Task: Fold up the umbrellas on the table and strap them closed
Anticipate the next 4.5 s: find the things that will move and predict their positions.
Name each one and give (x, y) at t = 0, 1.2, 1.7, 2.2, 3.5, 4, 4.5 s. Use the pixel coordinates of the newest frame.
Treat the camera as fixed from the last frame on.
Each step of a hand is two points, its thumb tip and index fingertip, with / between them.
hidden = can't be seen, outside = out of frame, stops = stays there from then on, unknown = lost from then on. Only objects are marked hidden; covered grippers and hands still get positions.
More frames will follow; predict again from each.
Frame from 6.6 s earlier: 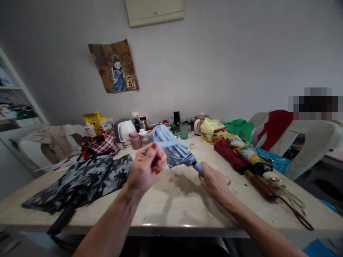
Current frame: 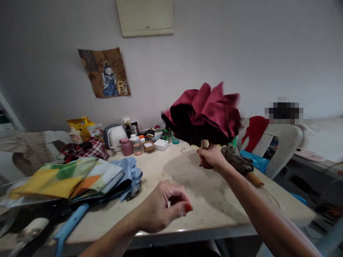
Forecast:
maroon umbrella with brown handle: (204, 116) hidden (75, 174) (94, 167) stops
grey umbrella with black lining: (237, 161) (237, 161) (237, 161) (196, 144) (194, 141) (243, 127) (212, 118)
right hand: (200, 154)/(203, 154) (223, 170)/(222, 166) (245, 174)/(243, 172) (210, 175)/(211, 170) (201, 171)/(203, 169) (217, 151)/(225, 156) (219, 140)/(224, 147)

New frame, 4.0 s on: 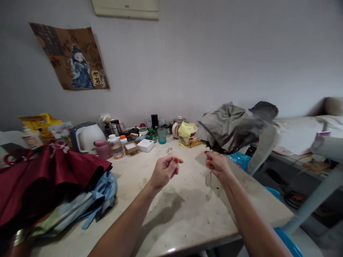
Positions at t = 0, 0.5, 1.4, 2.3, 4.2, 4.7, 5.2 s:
grey umbrella with black lining: (230, 130) (196, 120) (232, 129) (242, 139) (187, 86) (191, 86) (182, 86)
left hand: (179, 161)/(182, 166) (188, 170)/(186, 179) (220, 152)/(219, 158) (223, 154)/(227, 163) (195, 109)/(200, 113) (194, 106)/(198, 107) (195, 108)/(195, 106)
right hand: (203, 155)/(211, 160) (204, 144)/(210, 152) unknown

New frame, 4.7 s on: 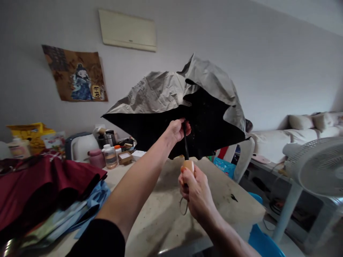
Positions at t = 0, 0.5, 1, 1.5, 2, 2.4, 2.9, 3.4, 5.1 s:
grey umbrella with black lining: (180, 111) (175, 110) (179, 93) (209, 102) (212, 121) (165, 128) (156, 145) (167, 147) (153, 149)
left hand: (184, 120)/(186, 121) (184, 122)/(184, 121) (189, 111)/(189, 110) (206, 119)/(207, 125) (206, 137)/(204, 145) (169, 143)/(168, 154) (169, 163)/(168, 175) (171, 168)/(172, 178) (154, 166)/(156, 169)
right hand: (181, 169)/(184, 175) (183, 168)/(186, 174) (182, 165)/(186, 174) (197, 141)/(201, 149) (194, 149)/(199, 156) (204, 167)/(201, 166) unknown

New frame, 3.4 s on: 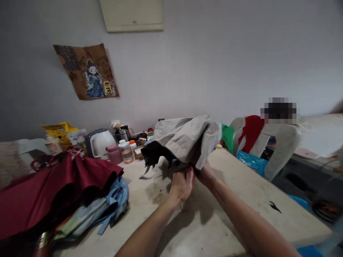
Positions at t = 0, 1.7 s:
grey umbrella with black lining: (183, 143) (166, 146)
left hand: (189, 168)/(190, 180) (169, 165)/(171, 170)

